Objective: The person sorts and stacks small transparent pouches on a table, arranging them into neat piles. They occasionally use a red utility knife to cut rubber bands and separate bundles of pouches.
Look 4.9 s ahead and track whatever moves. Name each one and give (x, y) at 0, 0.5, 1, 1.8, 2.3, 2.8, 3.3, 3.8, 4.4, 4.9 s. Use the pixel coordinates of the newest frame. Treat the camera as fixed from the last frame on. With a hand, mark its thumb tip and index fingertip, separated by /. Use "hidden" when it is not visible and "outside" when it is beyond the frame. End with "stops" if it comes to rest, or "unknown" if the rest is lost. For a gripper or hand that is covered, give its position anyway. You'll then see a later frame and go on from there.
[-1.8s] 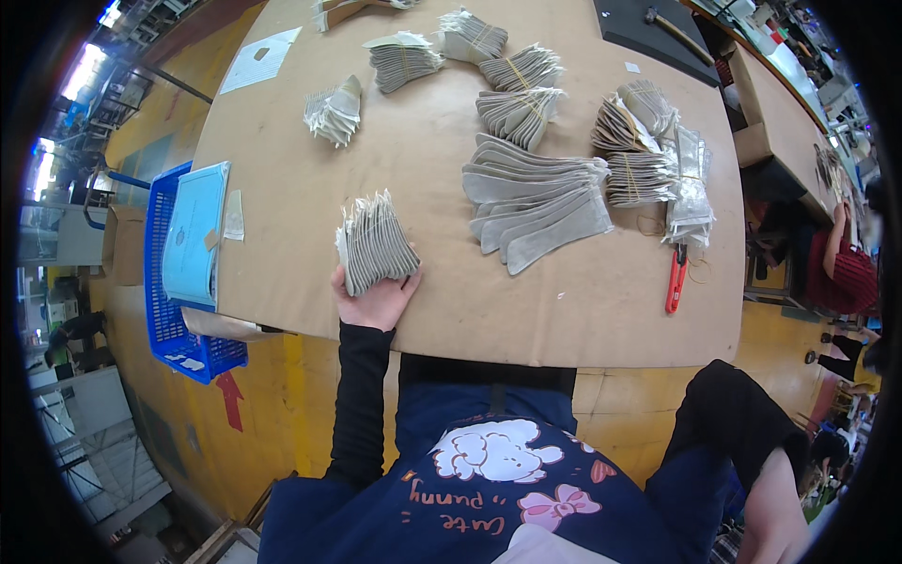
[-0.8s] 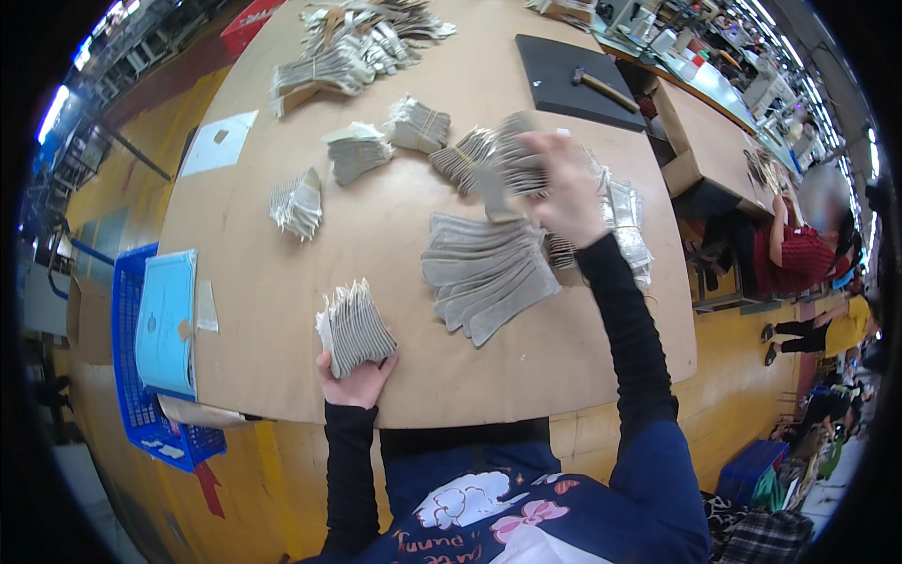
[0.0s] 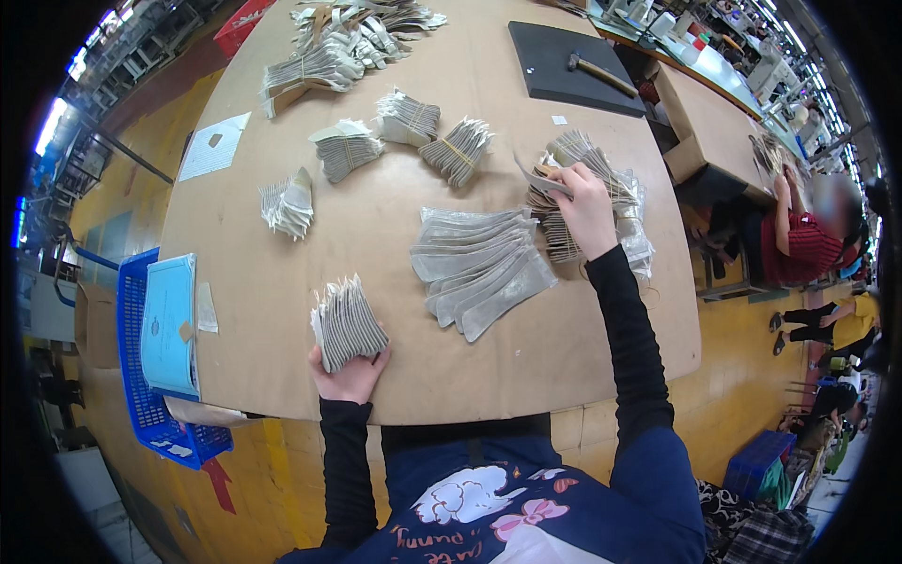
stack of small translucent pouches: (347, 324) (347, 324) (370, 328) (369, 330) (442, 337) (446, 340) (446, 319) (448, 316) stops
long grey plastic-wrapped piece: (543, 179) (495, 279) hidden hidden hidden hidden hidden hidden hidden hidden
fanned pile of long grey pieces: (482, 268) (482, 268) (476, 212) (475, 222) stops
left hand: (310, 348)/(346, 313) (312, 348)/(348, 313) (357, 360)/(375, 315) (351, 361)/(372, 321) (450, 373)/(439, 326) (441, 389)/(404, 332) (456, 356)/(416, 291) (445, 340)/(408, 268) (442, 340)/(435, 282) (442, 328)/(432, 281)
right hand: (554, 193)/(556, 174) (535, 260)/(517, 230) (445, 267)/(432, 232) (470, 355)/(454, 344) (454, 388)/(464, 305) (470, 380)/(442, 315) (468, 322)/(458, 295) (457, 338)/(451, 289) stops

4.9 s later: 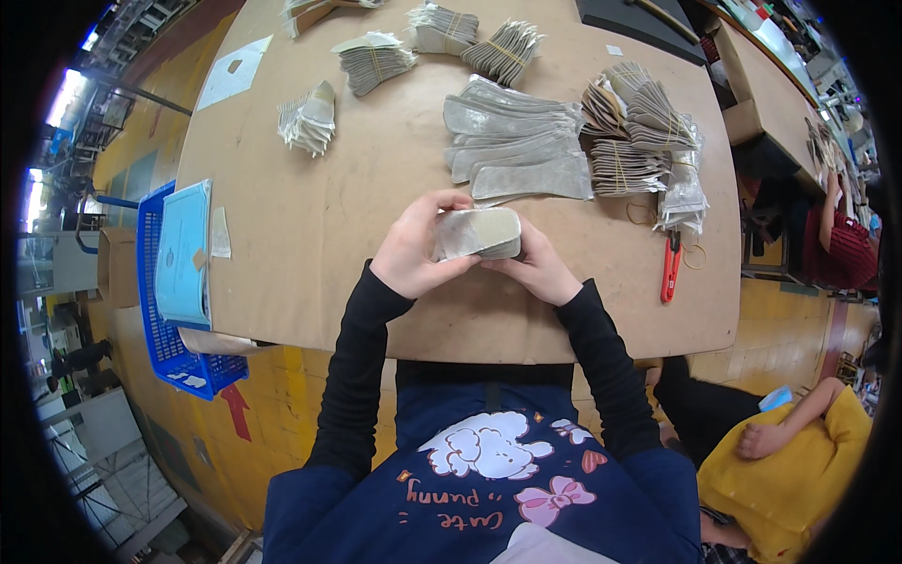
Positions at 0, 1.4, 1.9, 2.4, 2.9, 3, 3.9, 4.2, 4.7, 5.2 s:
stack of small translucent pouches: (482, 240) (469, 238) (454, 240) (450, 234) (459, 236) (470, 241) (479, 240) (485, 238) (473, 238) (473, 237)
small bunch of white-edged pouches: (307, 120) (307, 120) (307, 120) (301, 101) (318, 100) stops
small translucent pouch: (476, 231) (359, 171) (361, 162) stops
small translucent pouch: hidden hidden hidden hidden hidden hidden (439, 212) (474, 233) (374, 186) (327, 150)
left hand: (470, 257)/(463, 202) (373, 185)/(352, 182) (358, 164)/(339, 161) (288, 101)/(267, 103) (451, 252)/(454, 221) (461, 255)/(462, 224) (447, 246)/(429, 186) (486, 261)/(457, 173) (390, 204)/(360, 179) (339, 153)/(324, 151)
right hand: (485, 263)/(484, 215) (488, 262)/(486, 225) (471, 258)/(470, 223) (458, 255)/(457, 217) (463, 260)/(462, 224) (472, 257)/(469, 223) (487, 256)/(491, 213) stops

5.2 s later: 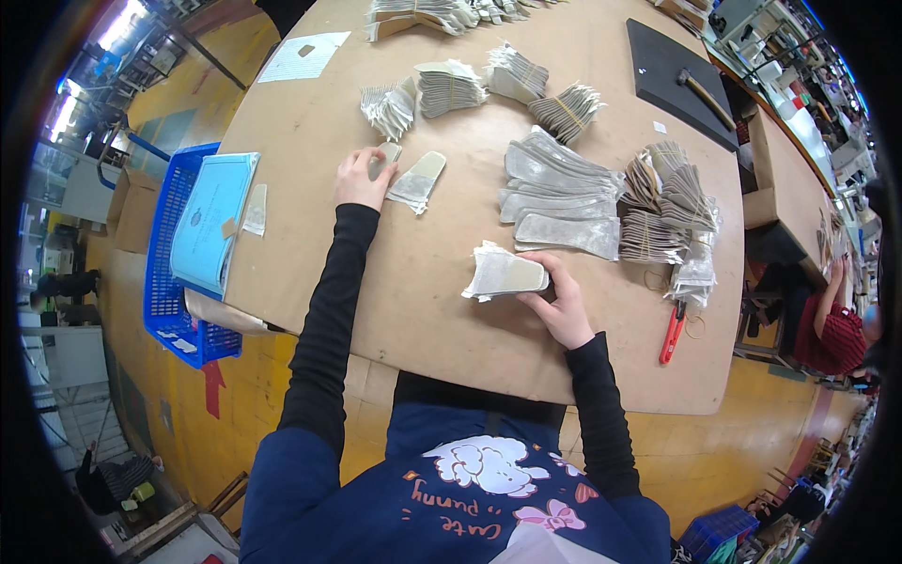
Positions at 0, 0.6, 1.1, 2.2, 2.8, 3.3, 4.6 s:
small translucent pouch: hidden hidden (510, 275) (514, 276) (399, 214) (336, 223) (328, 230)
left hand: (392, 165)/(379, 159) (517, 303)/(523, 256) (501, 302)/(506, 246) (510, 306)/(505, 221) (409, 236)/(392, 221) (348, 226)/(331, 221) (501, 294)/(503, 259)

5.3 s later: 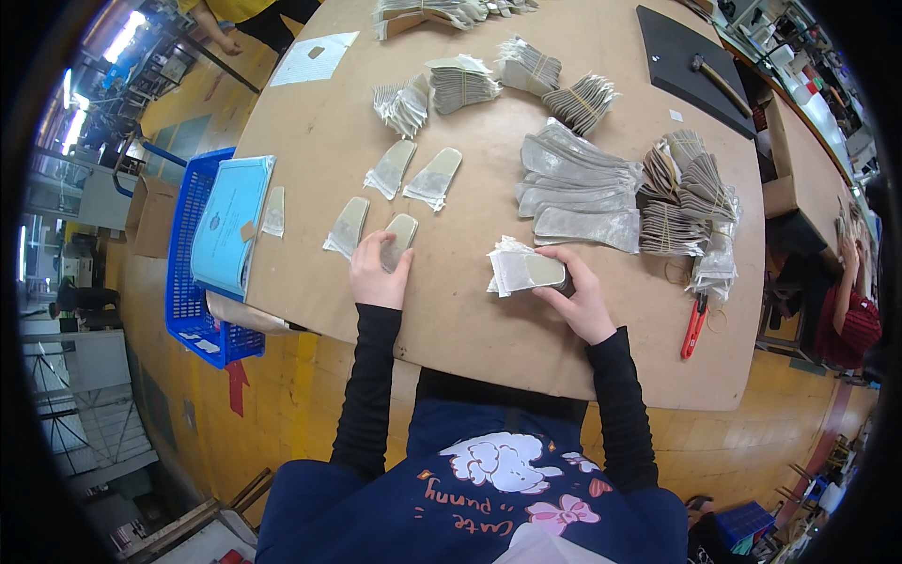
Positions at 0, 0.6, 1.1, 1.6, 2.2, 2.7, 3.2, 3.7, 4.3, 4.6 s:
light blue notebook: (231, 226) (231, 226) (231, 226) (231, 226) (228, 224) (204, 252) (201, 251) (201, 255) stops
left hand: (407, 250)/(389, 234) (531, 296)/(530, 243) (507, 273)/(506, 226) (460, 255)/(447, 224) (239, 238)/(229, 226) (203, 295)/(199, 295) stops

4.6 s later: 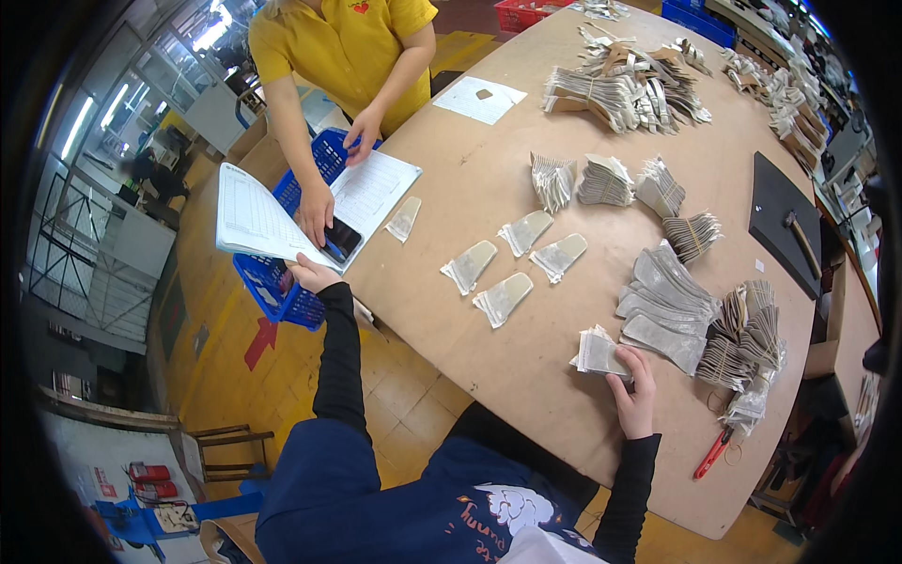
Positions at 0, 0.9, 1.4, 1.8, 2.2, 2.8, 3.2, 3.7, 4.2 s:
small translucent pouch: hidden hidden hidden hidden hidden (613, 359) (612, 355) (491, 193) (492, 204)
light blue notebook: (311, 220) (318, 213) (354, 206) stops
left hand: (296, 255)/(288, 252) (308, 244)/(300, 243) (382, 217)/(368, 209) (427, 242)/(419, 224) (594, 373)/(616, 327) (591, 376)/(618, 325) (592, 364)/(606, 339) (493, 204)/(482, 194) (580, 352)/(598, 327)

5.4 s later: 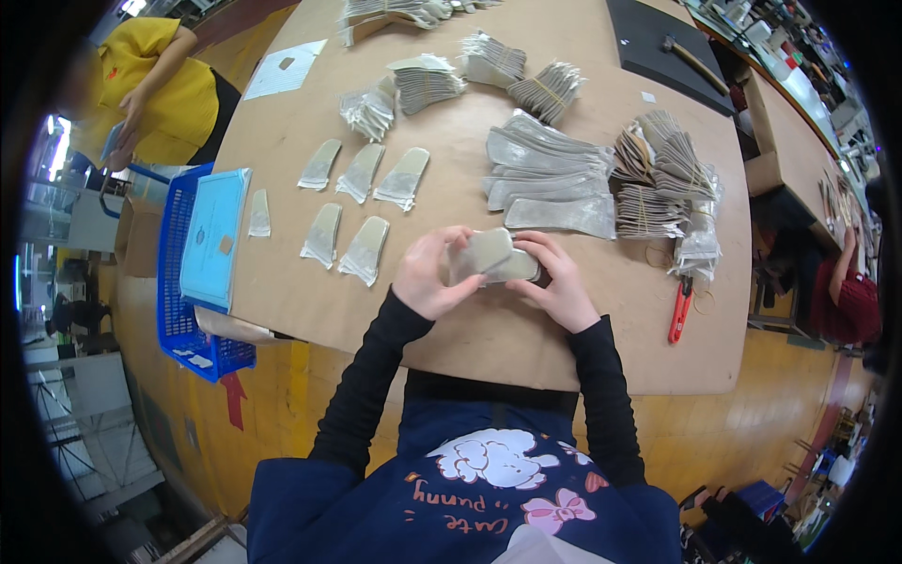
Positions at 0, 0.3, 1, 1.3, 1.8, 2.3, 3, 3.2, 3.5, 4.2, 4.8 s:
small translucent pouch: (482, 252) (405, 276) (408, 263) stops
small translucent pouch: hidden hidden hidden hidden hidden (510, 260) (510, 258) (511, 255) (320, 200) (294, 217) (294, 217)
small translucent pouch: hidden hidden hidden hidden hidden hidden hidden hidden (501, 259) (504, 259) (466, 219)
small translucent pouch: (258, 213) (258, 213) (259, 213) (249, 219) (215, 265) stops
left hand: (473, 277)/(461, 239) (415, 293)/(400, 285) (282, 215)/(264, 216) (253, 229)/(242, 236) (310, 252)/(295, 236) (491, 277)/(499, 246) (498, 279)/(510, 239) (497, 273)/(508, 242) (339, 198)/(324, 186) (469, 267)/(474, 229) (464, 242)/(446, 209)
right hand: (510, 285)/(516, 245) (513, 286)/(519, 246) (523, 282)/(525, 242) (521, 282)/(525, 243) (512, 286)/(520, 245) (531, 284)/(534, 251) (530, 281)/(534, 250) (531, 281)/(535, 250) (534, 280)/(537, 250) (531, 281)/(535, 251) (526, 282)/(532, 253)

